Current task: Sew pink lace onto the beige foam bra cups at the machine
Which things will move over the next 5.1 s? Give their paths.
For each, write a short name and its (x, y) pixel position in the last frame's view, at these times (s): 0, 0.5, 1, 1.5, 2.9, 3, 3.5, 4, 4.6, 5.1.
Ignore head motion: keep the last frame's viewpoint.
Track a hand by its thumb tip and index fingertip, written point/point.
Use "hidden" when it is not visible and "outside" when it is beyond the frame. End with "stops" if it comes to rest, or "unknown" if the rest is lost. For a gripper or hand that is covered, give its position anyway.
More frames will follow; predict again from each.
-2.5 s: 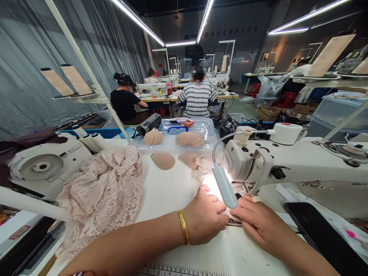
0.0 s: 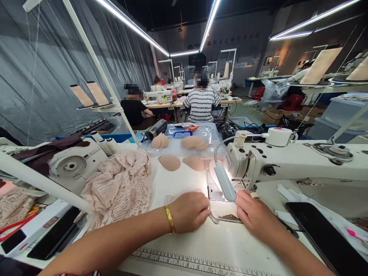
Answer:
foam bra cup with pink lace attached: hidden (188, 199) (207, 190) (208, 191) (214, 215) (214, 215) (212, 215) (198, 230) (195, 241) (194, 244)
small metal thread snips: hidden hidden hidden hidden (266, 208) (266, 208) (261, 207) (236, 218) (210, 218) (211, 220)
left hand: (207, 214)/(202, 217) (211, 215)/(212, 218) (222, 201)/(217, 204) (225, 199)/(219, 203) (221, 211)/(217, 206) (221, 208)/(216, 204) (220, 205)/(213, 207) (216, 213)/(208, 217) (209, 221)/(208, 227) (210, 223)/(206, 229)
right hand: (240, 204)/(242, 213) (239, 206)/(238, 215) (236, 207)/(229, 212) (237, 204)/(236, 212) (230, 204)/(240, 216) (230, 204)/(239, 216) (255, 205)/(255, 201) (237, 213)/(236, 223) (211, 218)/(219, 226) (211, 218)/(222, 227)

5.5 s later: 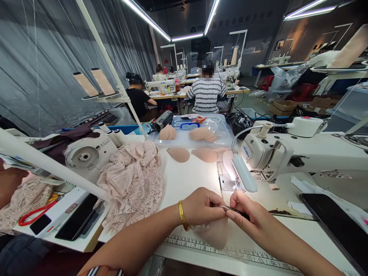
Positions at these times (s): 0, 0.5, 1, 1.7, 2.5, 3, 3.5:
foam bra cup with pink lace attached: (212, 232) (212, 233) (212, 234) (212, 235) (189, 155) (221, 179) (223, 180)
small metal thread snips: (231, 210) (230, 209) (229, 209) (230, 211) (267, 207) hidden hidden
left hand: (224, 214)/(220, 219) (225, 215)/(215, 218) (224, 216)/(216, 219) (225, 218)/(216, 220) (208, 164)/(208, 167) (229, 191)/(230, 193) (231, 189)/(231, 193)
right hand: (227, 209)/(235, 215) (228, 209)/(238, 217) (225, 207)/(236, 216) (226, 209)/(237, 218) (258, 207)/(259, 205) (248, 199)/(246, 203) (247, 193)/(245, 198)

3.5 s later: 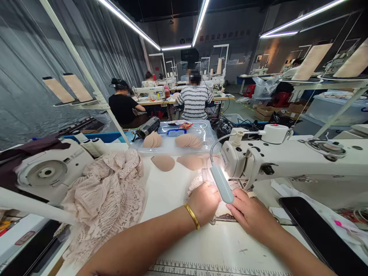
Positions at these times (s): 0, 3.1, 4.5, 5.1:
small metal thread snips: hidden (249, 220) (262, 234) (262, 234)
pink lace piece: hidden hidden (188, 221) (181, 263)
right hand: (230, 203)/(229, 208) (258, 220)/(253, 218) unknown

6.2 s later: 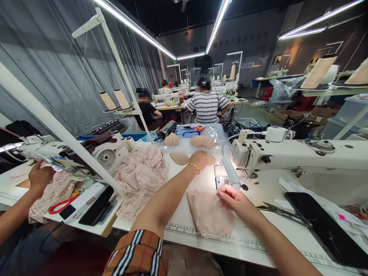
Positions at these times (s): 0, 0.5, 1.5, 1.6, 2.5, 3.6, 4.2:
pink lace piece: (210, 212) (213, 217) (197, 170) (206, 184) (214, 184) (224, 184) (224, 184)
beige foam bra cup: (207, 159) (207, 192) (202, 182) (207, 190) (224, 185) stops
left hand: (210, 157)/(207, 153) (199, 186)/(194, 183) (195, 191)/(197, 191) (204, 201)/(204, 200) (224, 192)/(218, 194) (226, 187)/(227, 186) (224, 184)/(227, 183)
right hand: (218, 191)/(220, 198) (222, 189)/(219, 195) (222, 196)/(213, 198) (223, 196)/(215, 201) (240, 193)/(229, 193) (241, 191)/(234, 193) (241, 190)/(238, 196)

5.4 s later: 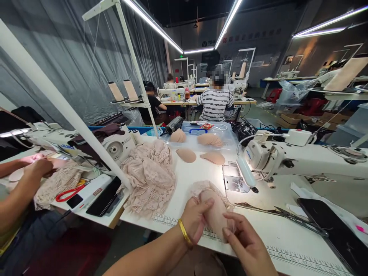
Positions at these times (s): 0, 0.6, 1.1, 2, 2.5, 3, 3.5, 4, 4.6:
pink lace piece: (209, 204) (226, 213) (229, 211) (230, 210) (254, 237) (255, 218) (260, 216) (255, 214) (247, 204)
beige foam bra cup: (215, 212) (227, 216) (232, 215) (234, 213) (251, 222) (248, 202) (252, 203) (249, 200) (244, 193)
left hand: (217, 200)/(216, 198) (215, 189)/(223, 198) (228, 194)/(228, 194) (235, 195)/(232, 193) (239, 240)/(237, 237) (235, 214)/(238, 213) (244, 218)/(247, 216) (236, 210)/(241, 209) (226, 197)/(229, 196)
right hand: (227, 224)/(225, 210) (242, 217)/(245, 196) (244, 215)/(248, 196) (243, 218)/(247, 198) (247, 209)/(242, 210) (252, 193)/(244, 198) (256, 191)/(247, 194) (257, 192)/(246, 194) (258, 195)/(256, 205)

